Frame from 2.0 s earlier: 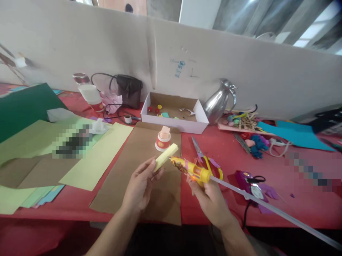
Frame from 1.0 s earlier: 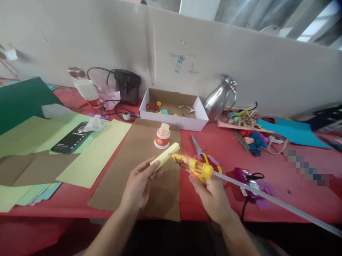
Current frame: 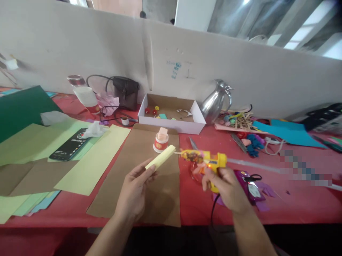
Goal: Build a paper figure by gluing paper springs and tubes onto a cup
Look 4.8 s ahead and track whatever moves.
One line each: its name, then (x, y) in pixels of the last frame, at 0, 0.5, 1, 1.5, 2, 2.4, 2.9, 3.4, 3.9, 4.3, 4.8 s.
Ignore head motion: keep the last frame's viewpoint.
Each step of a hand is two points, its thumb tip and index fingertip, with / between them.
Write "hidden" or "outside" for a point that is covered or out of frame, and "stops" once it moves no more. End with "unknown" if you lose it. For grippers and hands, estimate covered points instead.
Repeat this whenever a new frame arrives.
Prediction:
yellow paper tube: (160, 159) (159, 120) (164, 126) (160, 132) (163, 128) (163, 128) (161, 134) (163, 130) (155, 124) stops
yellow hot glue gun: (207, 160) (212, 140) (212, 146) stops
left hand: (154, 166)/(152, 158) (150, 128)/(150, 118) (156, 128)/(159, 123) (154, 135)/(157, 130) (152, 135)/(152, 118) (153, 135)/(155, 119) (151, 138)/(157, 135) (160, 149)/(150, 132) (158, 145)/(156, 135) stops
right hand: (204, 165)/(200, 170) (212, 142)/(214, 145) (173, 130)/(170, 118) (171, 135)/(165, 129) (171, 133)/(167, 123) (172, 132)/(166, 124) (174, 136)/(163, 135) (182, 144)/(185, 131) (178, 134)/(177, 125) (161, 127)/(153, 128) (160, 131)/(152, 127)

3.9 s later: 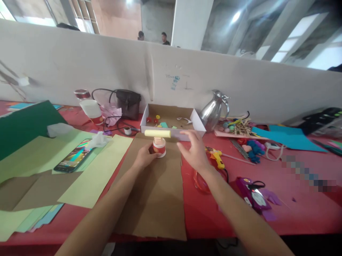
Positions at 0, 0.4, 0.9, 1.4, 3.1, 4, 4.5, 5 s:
left hand: (160, 154)/(158, 144) (160, 154)/(159, 144) (161, 154)/(159, 145) (159, 157)/(153, 141) (125, 188)/(124, 178) (133, 182)/(139, 172) (132, 192)/(140, 176) (130, 181)/(135, 174)
right hand: (180, 142)/(179, 134) (163, 136)/(156, 137) (163, 140)/(155, 136) (186, 147)/(182, 141) (214, 181)/(211, 183) (182, 116)/(180, 117) (168, 131)/(167, 131) (176, 117)/(173, 114)

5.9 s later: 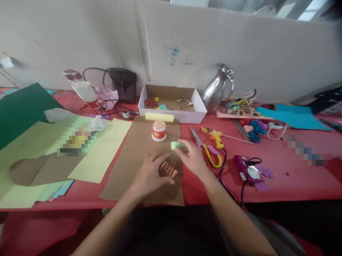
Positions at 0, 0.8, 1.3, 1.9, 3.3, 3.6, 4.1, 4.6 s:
orange paper spring: (168, 170) (152, 157) (149, 154) (146, 151) (144, 154) stops
green paper spring: (178, 146) (169, 157) (166, 153) stops
left hand: (171, 177)/(170, 156) (152, 159)/(156, 154) (150, 157)/(154, 152) (146, 155)/(150, 149) (161, 137)/(156, 122) (158, 124)/(157, 117) stops
right hand: (177, 149)/(177, 142) (169, 162)/(165, 150) (165, 159)/(163, 151) (164, 158)/(162, 149) (158, 126)/(153, 113) (164, 123)/(155, 117) (164, 121)/(155, 113) (163, 123)/(155, 116)

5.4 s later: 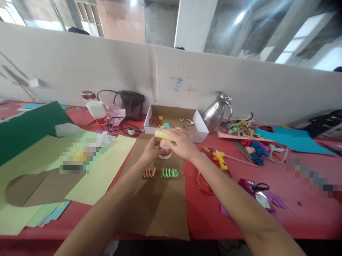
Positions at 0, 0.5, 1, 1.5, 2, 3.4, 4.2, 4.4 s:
orange paper spring: (149, 173) (149, 173) (149, 172) (149, 150) (151, 146) (151, 146) (150, 165) (149, 167)
green paper spring: (169, 173) (169, 173) (171, 173) (170, 173) (170, 173) (173, 148) (170, 174) (170, 174)
left hand: (169, 151)/(164, 139) (165, 150)/(160, 138) (153, 182)/(155, 166) (156, 153)/(154, 146) (158, 149)/(158, 142) (159, 150)/(158, 142) (157, 169)/(155, 163) (156, 170)/(156, 163)
right hand: (169, 141)/(161, 131) (176, 141)/(169, 135) (170, 184)/(169, 167) (203, 174)/(200, 167) (168, 182)/(167, 163) (169, 151)/(168, 143) (204, 168)/(203, 165) (207, 172)/(206, 168)

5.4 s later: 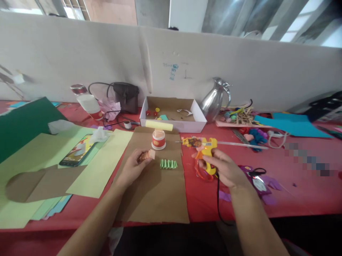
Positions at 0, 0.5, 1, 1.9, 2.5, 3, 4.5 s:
yellow hot glue gun: (203, 147) (183, 156) (177, 159) (204, 144) (212, 146) stops
orange paper spring: (146, 156) (149, 158) (148, 158) (139, 148) (142, 138) stops
left hand: (152, 158)/(151, 152) (153, 161)/(152, 154) (153, 162)/(152, 155) (146, 151)/(143, 145) (148, 140)/(148, 135) (150, 142)/(151, 137) (149, 144)/(152, 136)
right hand: (204, 156)/(200, 152) (185, 162)/(183, 167) (178, 164)/(180, 168) (201, 146)/(202, 148) (164, 148)/(168, 134) (159, 146)/(160, 135) (158, 145)/(158, 135)

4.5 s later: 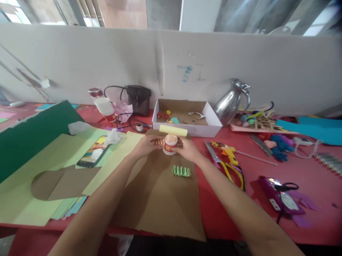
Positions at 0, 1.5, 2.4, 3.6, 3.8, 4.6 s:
left hand: (162, 148)/(165, 139) (158, 145)/(158, 139) (165, 148)/(161, 140) (91, 198)/(85, 185) (56, 203)/(46, 198) (30, 239)/(19, 234)
right hand: (171, 149)/(171, 138) (171, 149)/(173, 137) (171, 149)/(171, 138) (184, 174)/(179, 162) (184, 170)/(181, 158) (66, 235)/(71, 229)

